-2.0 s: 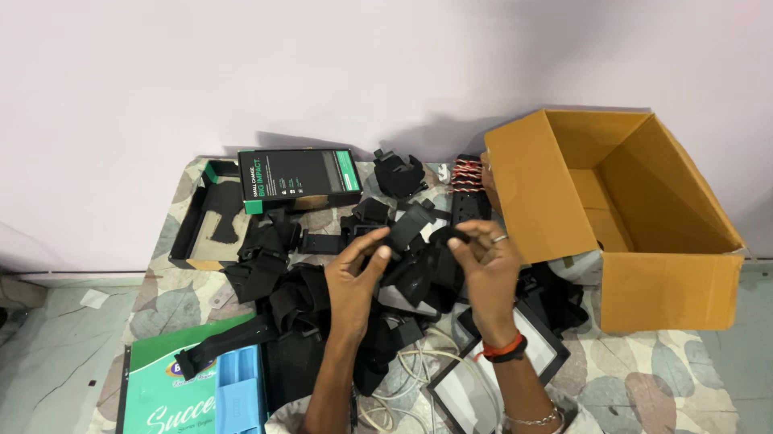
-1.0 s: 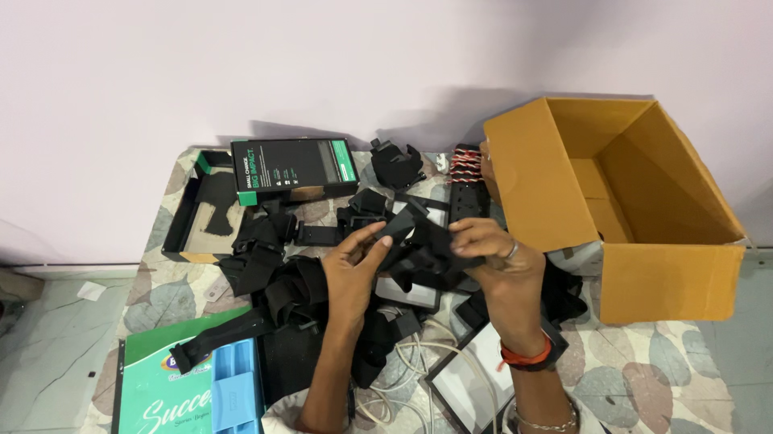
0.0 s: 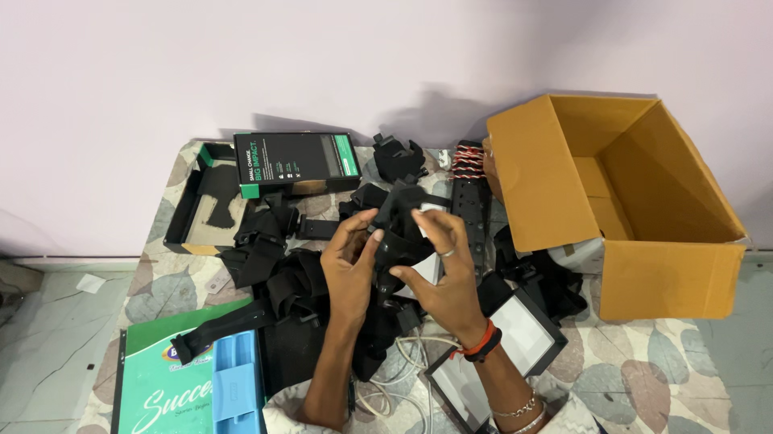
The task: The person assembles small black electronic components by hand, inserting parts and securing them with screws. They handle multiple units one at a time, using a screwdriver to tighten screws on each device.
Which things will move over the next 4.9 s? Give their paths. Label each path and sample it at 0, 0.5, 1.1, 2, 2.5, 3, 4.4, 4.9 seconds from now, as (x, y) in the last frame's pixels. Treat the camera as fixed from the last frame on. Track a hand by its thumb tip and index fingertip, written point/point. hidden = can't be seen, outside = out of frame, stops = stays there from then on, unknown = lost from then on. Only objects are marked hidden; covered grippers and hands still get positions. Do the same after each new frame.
black strap mount with phone clamp: (402, 234) (407, 236) (414, 230) (414, 231) (417, 236) (417, 238) (415, 228) (412, 227)
left hand: (382, 234)/(376, 213) (385, 235)/(389, 225) (383, 240)/(389, 234) (416, 262)/(400, 232) (418, 267)/(408, 231) (429, 279)/(419, 244) (418, 257)/(398, 211) (409, 253)/(378, 202)
right hand: (389, 271)/(412, 213) (422, 252)/(417, 232) (422, 242)/(437, 215) (418, 236)/(415, 226) (421, 258)/(426, 229) (432, 254)/(437, 233) (426, 244)/(429, 220) (427, 248)/(428, 218)

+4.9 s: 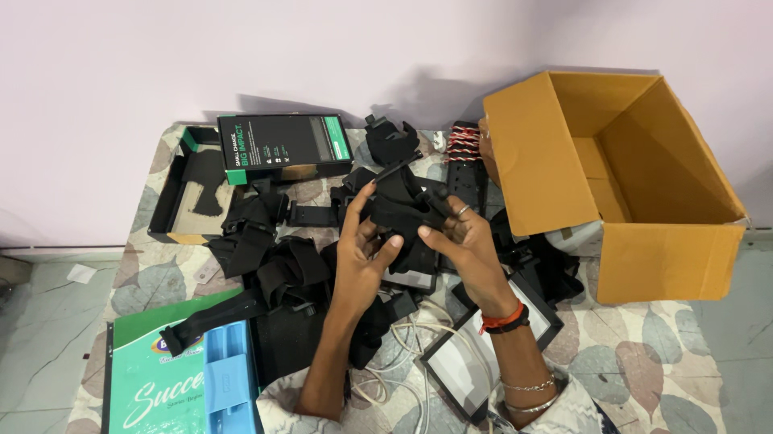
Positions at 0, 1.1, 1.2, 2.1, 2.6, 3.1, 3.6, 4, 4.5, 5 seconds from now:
black strap mount with phone clamp: (406, 211) (400, 218) (398, 218) (376, 213) (395, 222) (397, 225) (405, 230) (403, 217) (388, 211) (385, 210)
left hand: (403, 238)/(371, 185) (395, 229)/(394, 218) (386, 226)/(389, 215) (366, 210)/(369, 204) (381, 218)/(396, 222) (387, 221)/(359, 180) (430, 259)/(405, 204) (421, 250)/(361, 177) (399, 238)/(398, 221) (387, 228)/(375, 201)
right hand: (422, 233)/(423, 202) (448, 209)/(457, 184) (443, 208)/(439, 190) (411, 236)/(415, 212) (416, 244)/(428, 182) (418, 236)/(426, 194) (419, 237)/(434, 206) (441, 224)/(450, 216) (430, 227)/(437, 218) (403, 254)/(433, 231)

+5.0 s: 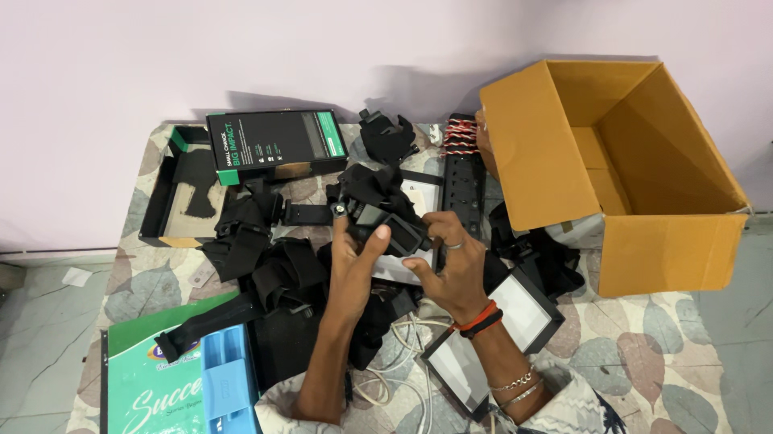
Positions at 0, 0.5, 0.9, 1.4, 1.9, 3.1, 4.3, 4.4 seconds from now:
left hand: (384, 230)/(372, 202) (414, 255)/(379, 208) (408, 253)/(373, 205) (385, 232)/(380, 218) (382, 233)/(390, 221) (386, 234)/(372, 213) (408, 238)/(389, 210) (404, 234)/(384, 210)
right hand: (401, 256)/(431, 231) (419, 242)/(418, 218) (422, 241)/(409, 218) (400, 252)/(397, 220) (416, 239)/(425, 231) (423, 227)/(413, 254) (407, 236)/(415, 224) (410, 235)/(411, 223)

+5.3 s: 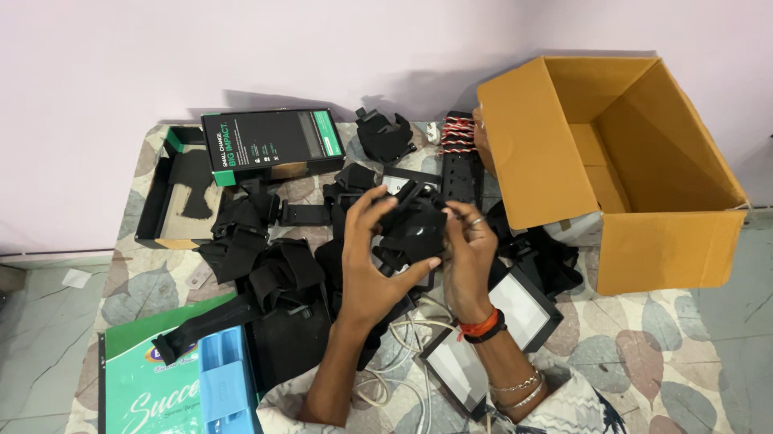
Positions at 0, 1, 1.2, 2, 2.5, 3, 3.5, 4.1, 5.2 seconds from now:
black strap mount with phone clamp: (411, 229) (419, 232) (412, 242) (410, 259) (409, 258) (412, 260) (422, 262) (427, 269) (433, 275)
left hand: (435, 263)/(393, 200) (443, 260)/(389, 195) (444, 274)/(401, 201) (432, 268)/(406, 226) (433, 273)/(409, 225) (441, 277)/(414, 230) (451, 282)/(420, 235) (460, 295)/(428, 232) (457, 288)/(426, 240)
right hand: (450, 213)/(446, 205) (443, 221)/(444, 214) (426, 232)/(431, 221) (446, 226)/(434, 249) (452, 229)/(449, 256) (462, 228)/(455, 252) (467, 230)/(458, 249) (481, 231)/(461, 245) (484, 245)/(462, 256)

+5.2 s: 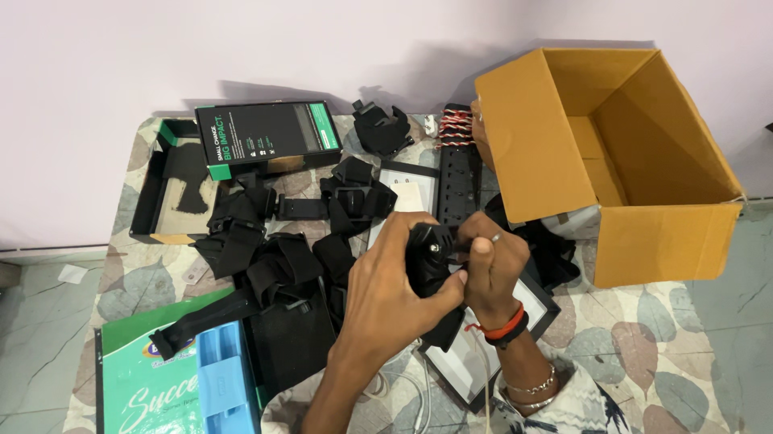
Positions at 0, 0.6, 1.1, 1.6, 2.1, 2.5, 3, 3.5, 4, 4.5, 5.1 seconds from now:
black strap mount with phone clamp: (434, 265) (424, 256) (417, 250) (413, 250) (420, 251) (418, 253) (422, 257) (423, 262) (424, 260) (428, 259) (393, 233)
left hand: (458, 278)/(426, 230) (457, 266)/(432, 229) (453, 253)/(431, 230) (450, 258)/(425, 237) (456, 263)/(437, 236) (448, 273)/(414, 240) (452, 280)/(423, 230) (454, 280)/(425, 232) (452, 278)/(422, 233) (459, 275)/(425, 226) (415, 222)/(385, 199)
right hand: (485, 234)/(463, 246) (474, 231)/(463, 243) (460, 225)/(459, 243) (455, 221)/(457, 242) (467, 228)/(463, 244) (467, 213)/(450, 241) (470, 215)/(463, 249) (471, 212)/(451, 248) (466, 212)/(452, 250) (470, 215)/(457, 248) (487, 210)/(458, 214)

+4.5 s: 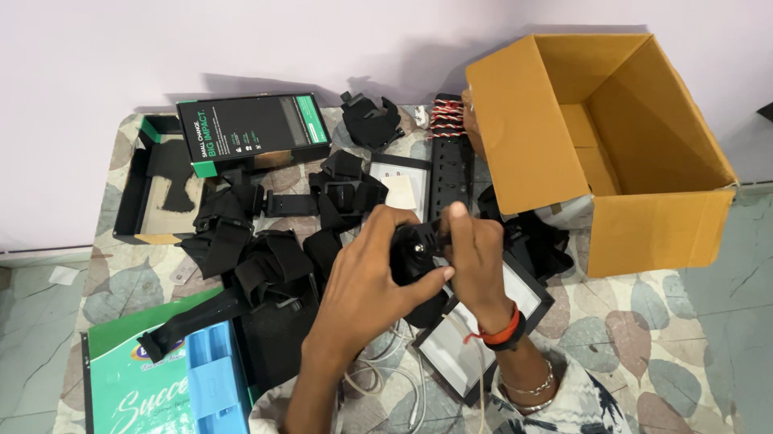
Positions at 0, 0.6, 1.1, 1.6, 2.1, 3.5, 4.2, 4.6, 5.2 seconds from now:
black strap mount with phone clamp: (418, 256) (381, 229) (397, 229) (416, 225) (408, 245) (408, 244) (402, 247) (398, 262) (391, 257)
left hand: (449, 272)/(414, 222) (404, 218)/(373, 195) (375, 215)/(366, 186) (403, 244)/(375, 180) (407, 306)/(399, 178) (421, 273)/(413, 213) (415, 291)/(404, 220) (404, 302)/(399, 233) (394, 295)/(399, 226)
right hand: (461, 208)/(449, 243) (477, 204)/(447, 208) (416, 248)/(420, 193) (463, 198)/(440, 184) (450, 201)/(418, 205) (477, 227)/(467, 229) (463, 205)/(460, 248) (442, 210)/(454, 251) (421, 228)/(410, 222)

